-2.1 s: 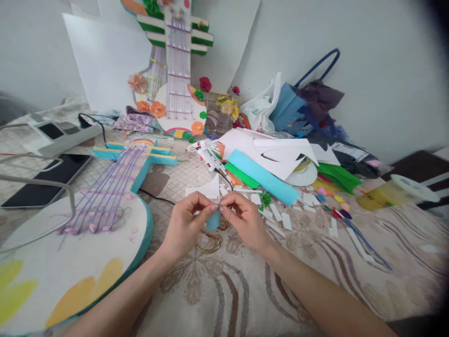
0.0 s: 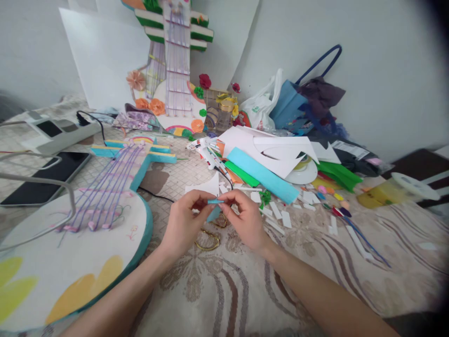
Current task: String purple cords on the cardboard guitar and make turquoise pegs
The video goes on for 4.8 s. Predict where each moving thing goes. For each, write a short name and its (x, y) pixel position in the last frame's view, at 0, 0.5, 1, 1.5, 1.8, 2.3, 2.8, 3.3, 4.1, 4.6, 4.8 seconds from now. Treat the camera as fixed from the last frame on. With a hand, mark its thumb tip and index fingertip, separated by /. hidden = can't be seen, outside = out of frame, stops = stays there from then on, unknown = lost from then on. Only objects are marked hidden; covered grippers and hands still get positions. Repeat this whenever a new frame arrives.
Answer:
left hand: (213, 205)/(215, 200) (213, 204)/(216, 201) (212, 205)/(215, 202) (215, 204)/(213, 207) (218, 205)/(215, 208) (213, 196)/(215, 207) (215, 199)/(215, 209) (212, 202)/(214, 203) (206, 206)/(215, 203) (216, 205)/(213, 201) (215, 205)/(213, 202)
right hand: (223, 205)/(219, 202) (223, 205)/(218, 202) (223, 204)/(218, 205) (221, 202)/(220, 206) (218, 203)/(219, 210) (219, 203)/(220, 211) (218, 204)/(220, 212) (222, 204)/(220, 201) stops

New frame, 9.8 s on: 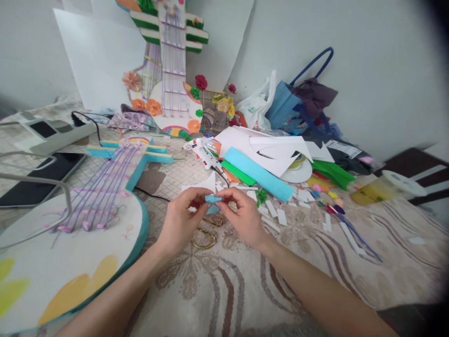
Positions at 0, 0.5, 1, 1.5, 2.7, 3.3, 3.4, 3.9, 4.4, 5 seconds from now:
left hand: (208, 205)/(213, 197) (208, 206)/(212, 200) (208, 206)/(212, 200) (207, 205)/(211, 199) (206, 205)/(210, 204) (208, 204)/(210, 205) (208, 203)/(210, 204) (211, 204)/(210, 206) (211, 200)/(209, 207) (208, 195)/(208, 208)
right hand: (219, 203)/(216, 198) (219, 205)/(215, 198) (218, 204)/(215, 199) (219, 202)/(214, 201) (218, 202)/(213, 204) (218, 201)/(215, 206) (219, 199)/(214, 203) (216, 200)/(217, 208) stops

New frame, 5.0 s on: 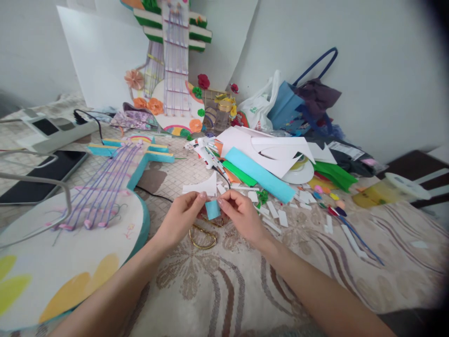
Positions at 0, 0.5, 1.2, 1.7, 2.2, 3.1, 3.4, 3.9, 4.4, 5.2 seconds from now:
small turquoise paper strip: (213, 210) (213, 210) (212, 213) (212, 215) (211, 216) (213, 220) (213, 221) (214, 220) (213, 217) (215, 215)
left hand: (209, 195)/(209, 208) (212, 200)/(207, 210) (214, 200)/(212, 205) (212, 204)/(215, 205) (209, 204)/(213, 208) (212, 209)/(215, 212) (210, 205)/(213, 210) (211, 208)/(217, 209) (202, 197)/(204, 203) (211, 205)/(218, 206)
right hand: (219, 200)/(219, 207) (216, 201)/(217, 208) (216, 202)/(216, 207) (215, 204)/(217, 208) (213, 206)/(217, 210) (213, 209)/(218, 213) (213, 209)/(218, 213) (213, 209)/(219, 212) (214, 207)/(219, 210) (215, 205)/(219, 210)

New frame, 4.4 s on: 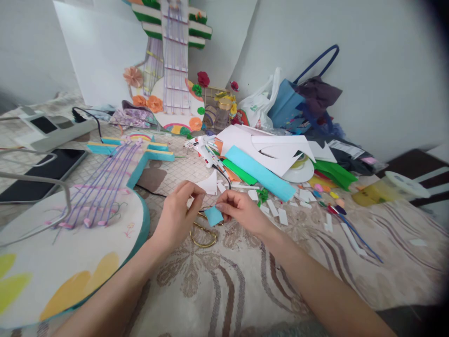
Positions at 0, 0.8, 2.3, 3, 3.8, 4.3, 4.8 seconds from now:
small turquoise paper strip: (213, 215) (215, 213) (218, 210) (215, 208) (215, 203) (213, 197) (213, 197)
left hand: (203, 195)/(205, 201) (211, 203)/(218, 204) (203, 196)/(209, 198) (215, 202)/(212, 200) (209, 207)/(213, 199) (215, 202)/(212, 202) (214, 201)/(208, 205)
right hand: (215, 205)/(219, 208) (216, 204)/(219, 208) (220, 199)/(223, 203) (219, 198)/(222, 203) (222, 203)/(217, 196) (219, 199)/(220, 202) (219, 198)/(220, 203)

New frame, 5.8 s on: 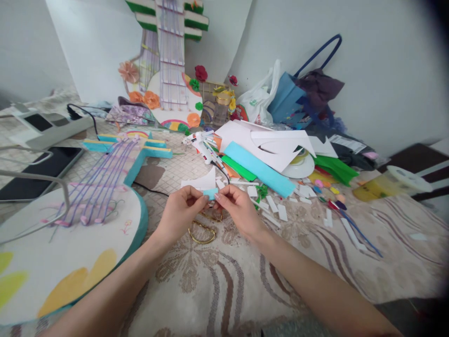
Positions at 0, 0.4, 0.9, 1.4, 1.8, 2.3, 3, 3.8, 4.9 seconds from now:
left hand: (210, 197)/(203, 203) (210, 198)/(203, 203) (210, 198)/(201, 198) (213, 201)/(206, 194) (211, 201)/(207, 194) (212, 202)/(208, 195) (212, 197)/(206, 198) (210, 195)/(206, 189) (209, 197)/(210, 197)

